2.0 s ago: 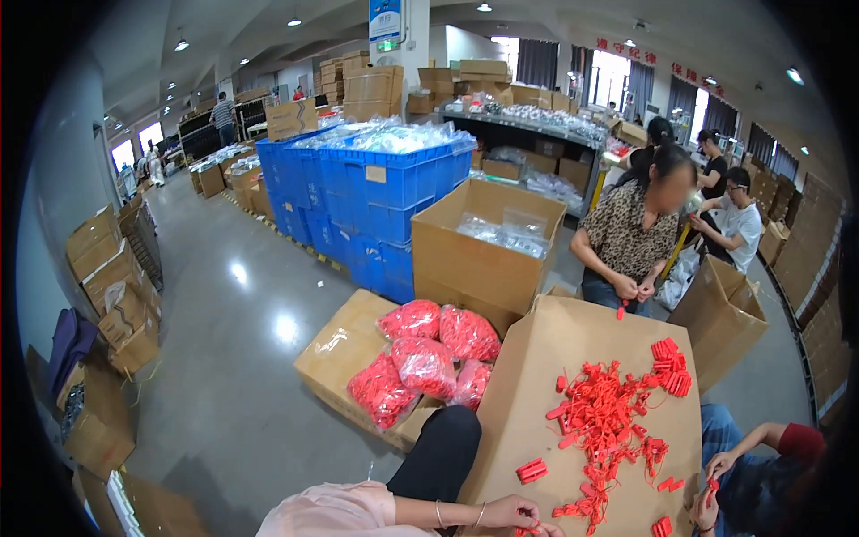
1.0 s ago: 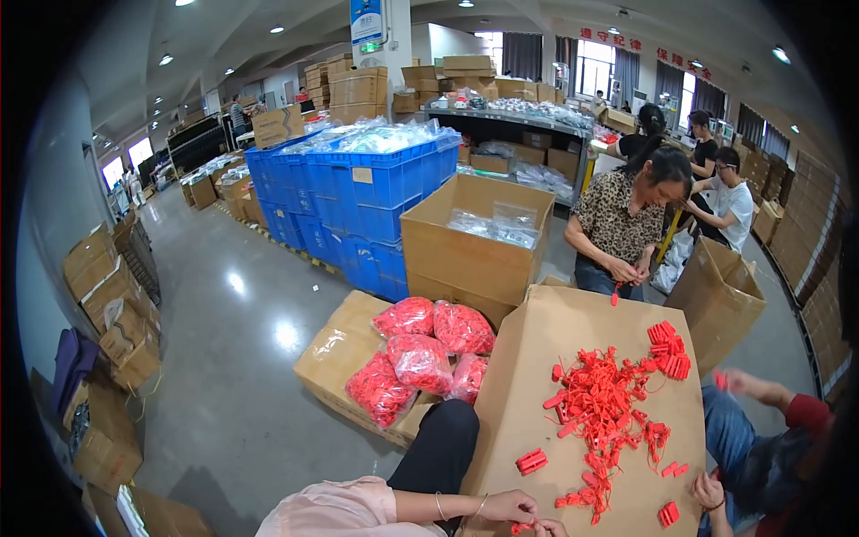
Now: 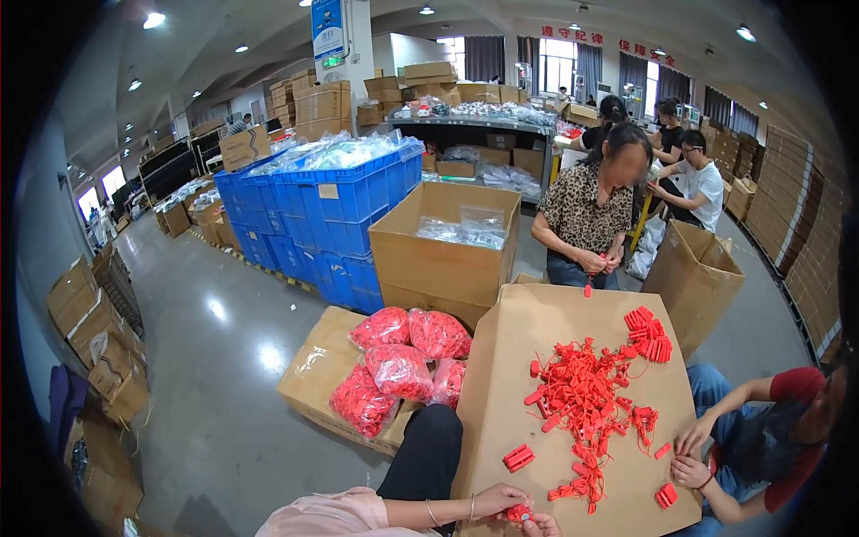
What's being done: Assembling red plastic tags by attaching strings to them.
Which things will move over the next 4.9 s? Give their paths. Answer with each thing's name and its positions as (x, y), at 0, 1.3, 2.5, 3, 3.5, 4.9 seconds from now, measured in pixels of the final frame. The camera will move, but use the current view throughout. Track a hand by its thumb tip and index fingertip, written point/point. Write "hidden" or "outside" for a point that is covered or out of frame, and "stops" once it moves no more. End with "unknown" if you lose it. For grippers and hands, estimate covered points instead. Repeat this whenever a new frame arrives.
red plastic tag with string: (518, 513) (486, 527) (540, 505) (531, 497) (526, 493) (524, 501)
left hand: (529, 501)/(527, 512) (512, 536)/(505, 536) (537, 505)/(538, 502) (535, 488)/(539, 485) (527, 482)/(529, 476) (519, 500)/(518, 497)
right hand: (529, 523)/(532, 517) outside (545, 514)/(552, 506) (536, 508)/(543, 494) (510, 514)/(522, 500) (536, 512)/(547, 500)

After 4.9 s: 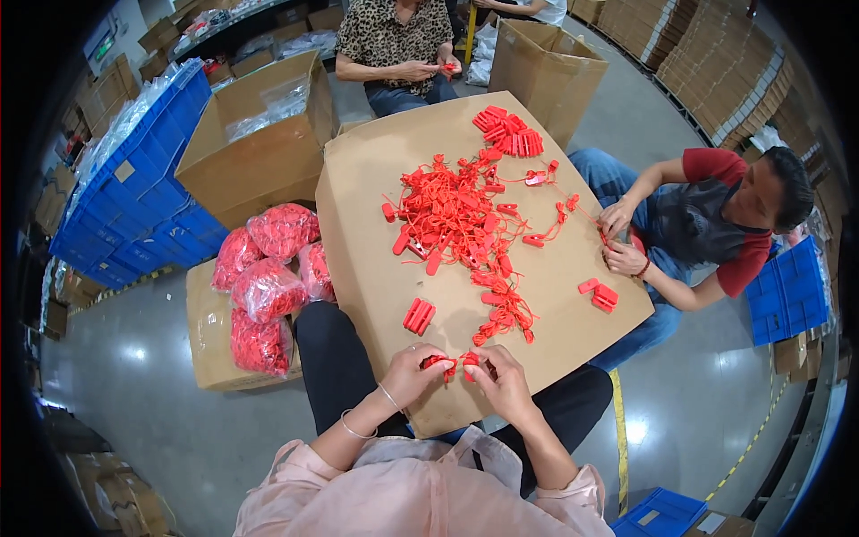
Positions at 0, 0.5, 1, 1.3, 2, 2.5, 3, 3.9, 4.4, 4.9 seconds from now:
red plastic tag with string: (452, 364) (448, 368) (458, 375) (484, 347) hidden hidden hidden hidden hidden hidden
red plastic tag body: hidden hidden hidden hidden hidden hidden hidden (409, 306) (399, 308) (383, 307)
left hand: (447, 365)/(444, 361) (448, 368)/(447, 367) (453, 375)/(458, 372) (433, 356)/(437, 344) (398, 344)/(403, 346) (404, 310)/(399, 295) (410, 305)/(400, 299) (418, 307)/(405, 307) (407, 307)/(395, 302) (398, 307)/(389, 306)
right hand: (472, 371)/(475, 353) (462, 368)/(465, 361) (474, 367)/(468, 362) (500, 350)/(485, 349) (428, 362)/(418, 360) (446, 395)/(437, 394) (437, 402)/(427, 397) (669, 355)/(664, 347) (516, 335)/(519, 328) (538, 267)/(537, 264)

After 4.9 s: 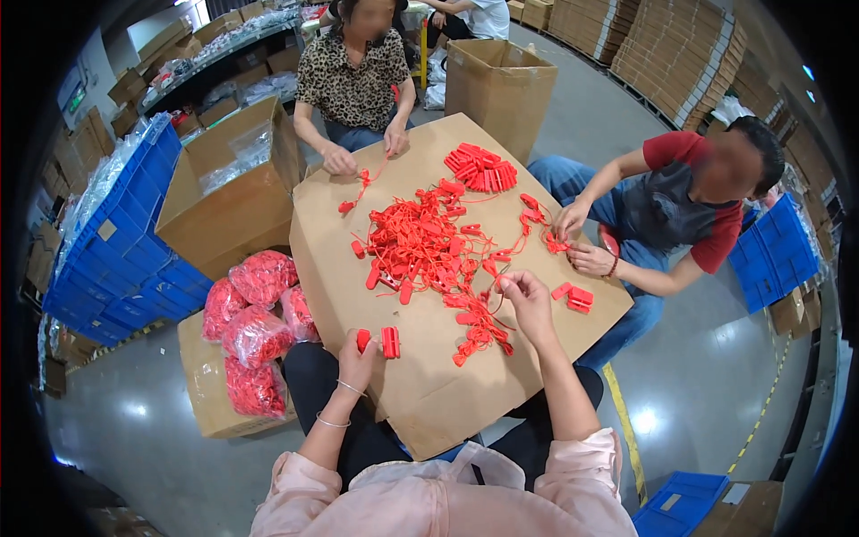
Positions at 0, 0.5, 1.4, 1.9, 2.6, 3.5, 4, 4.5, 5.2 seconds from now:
red plastic tag body: (364, 341) (414, 358) (417, 393) (430, 393) (434, 400) (436, 401) (436, 401) (438, 403) (429, 393)
red string with plastic end pieces: (471, 337) (455, 338) (453, 366) (455, 369) (456, 371) (460, 370) (461, 370) (460, 372) (456, 365)
left hand: (377, 339)/(369, 340) (433, 353)/(439, 349) (436, 399)/(435, 406) (426, 394)/(433, 389) (436, 406)/(442, 393) (435, 408)/(444, 396) unknown
right hand: (504, 282)/(502, 280) (465, 323)/(458, 319) (447, 406)/(443, 398) (456, 398)/(459, 395) (453, 404)/(456, 401) (451, 408)/(454, 406) (454, 408)/(455, 406) (453, 408)/(454, 405) (440, 399)/(440, 396)

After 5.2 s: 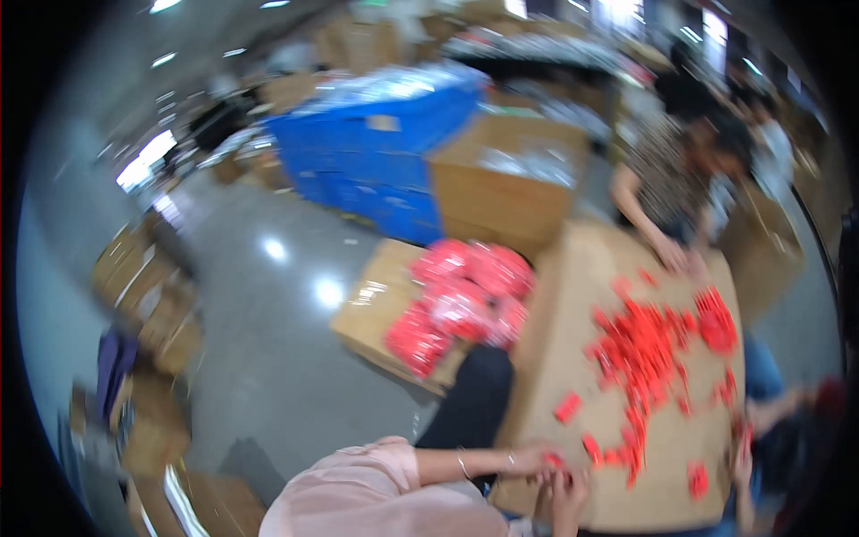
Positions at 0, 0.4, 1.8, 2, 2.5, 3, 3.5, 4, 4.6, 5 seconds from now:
red plastic tag body: (554, 463) (539, 445) hidden hidden (538, 452) (543, 465) (549, 464) (563, 458) (566, 465) (564, 466)
red string with plastic end pieces: (595, 459) (585, 447) hidden hidden (576, 444) (576, 453) (575, 452) (589, 445) (582, 451) (581, 451)
left hand: (553, 466)/(562, 463) (540, 450)/(550, 447) (542, 454)/(553, 455) (544, 457)/(556, 457) (540, 457)/(550, 453) (543, 468)/(554, 464) (545, 466)/(557, 465) (555, 462)/(567, 456) (554, 462)/(557, 458) (553, 464)/(554, 460)
right hand: (559, 474)/(561, 472) (547, 457)/(548, 454) (547, 466)/(553, 463) (547, 470)/(551, 468) (554, 461)/(556, 460) (551, 471)/(558, 471) (554, 470)/(558, 462) (567, 462)/(571, 453) (563, 466)/(564, 458) (560, 467)/(562, 459)

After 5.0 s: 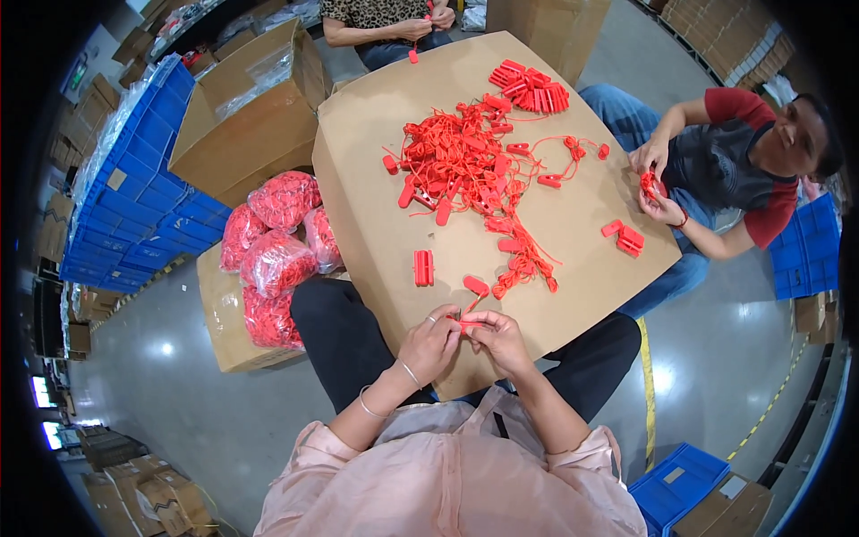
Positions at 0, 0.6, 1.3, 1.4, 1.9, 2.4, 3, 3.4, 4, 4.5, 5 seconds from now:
red plastic tag body: (471, 325) (467, 327) (470, 326) (470, 325) (468, 328) (469, 325) (474, 288) (449, 288) (449, 278) (446, 289) (469, 292)
red string with plastic end pieces: (475, 299) (474, 299) (473, 300) (473, 299) (472, 302) (477, 296) (477, 325) (457, 323) (449, 309) (446, 324) (483, 279)
left hand: (457, 332)/(454, 328) (451, 332)/(447, 326) (458, 333)/(457, 328) (457, 333)/(455, 328) (454, 335)/(450, 330) (452, 330)/(450, 323) (473, 294)/(475, 277) (446, 291)/(445, 273) (454, 276)/(450, 266) (453, 274)/(459, 275) (462, 298)/(457, 292)
right hand: (470, 328)/(465, 319) (470, 329)/(466, 318) (469, 329)/(464, 320) (468, 328)/(464, 319) (468, 331)/(464, 322) (466, 331)/(466, 318) (476, 295)/(475, 289) (453, 287)/(454, 282) (460, 284)/(461, 283) (452, 298)/(440, 281) (505, 256)/(497, 241)

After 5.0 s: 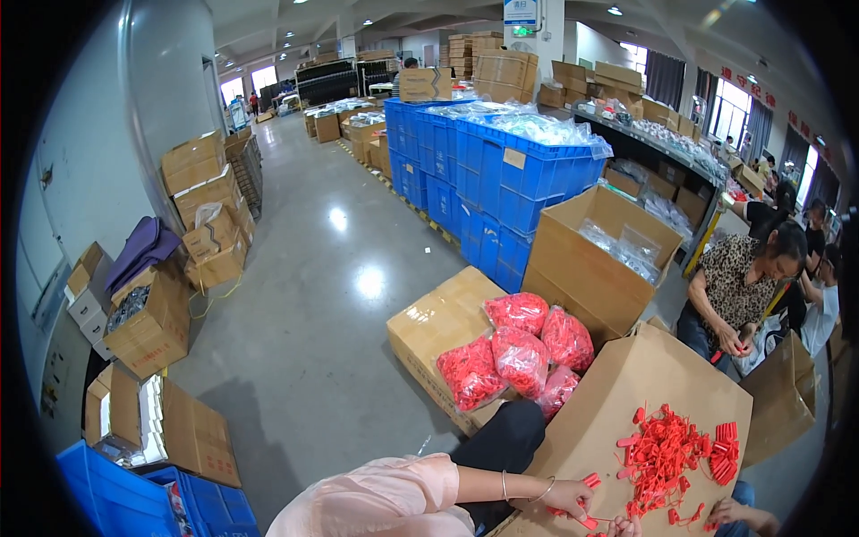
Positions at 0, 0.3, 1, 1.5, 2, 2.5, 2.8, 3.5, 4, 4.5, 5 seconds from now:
red plastic tag body: (588, 521) (594, 510) (570, 523) outside (577, 526) (590, 520) (589, 523) (565, 535) (568, 526) (563, 536) outside
red string with plastic end pieces: (604, 524) (605, 530) (551, 528) outside (556, 529) (565, 529) (566, 528) (567, 527) (569, 521) (565, 527) (549, 536)
left hand: (583, 519)/(582, 513) (582, 506)/(572, 496) (575, 530)/(572, 535) outside (581, 516)/(577, 522) (585, 521)/(580, 525) (581, 524)/(578, 527) (570, 533)/(570, 533) (570, 528)/(569, 527) (568, 532)/(565, 534) outside
right hand: (631, 526)/(635, 515) (625, 530)/(628, 519) (580, 535)/(579, 532) outside (574, 536)/(580, 536) (584, 534)/(593, 531) (578, 536)/(586, 532) (576, 536)/(578, 535) stops

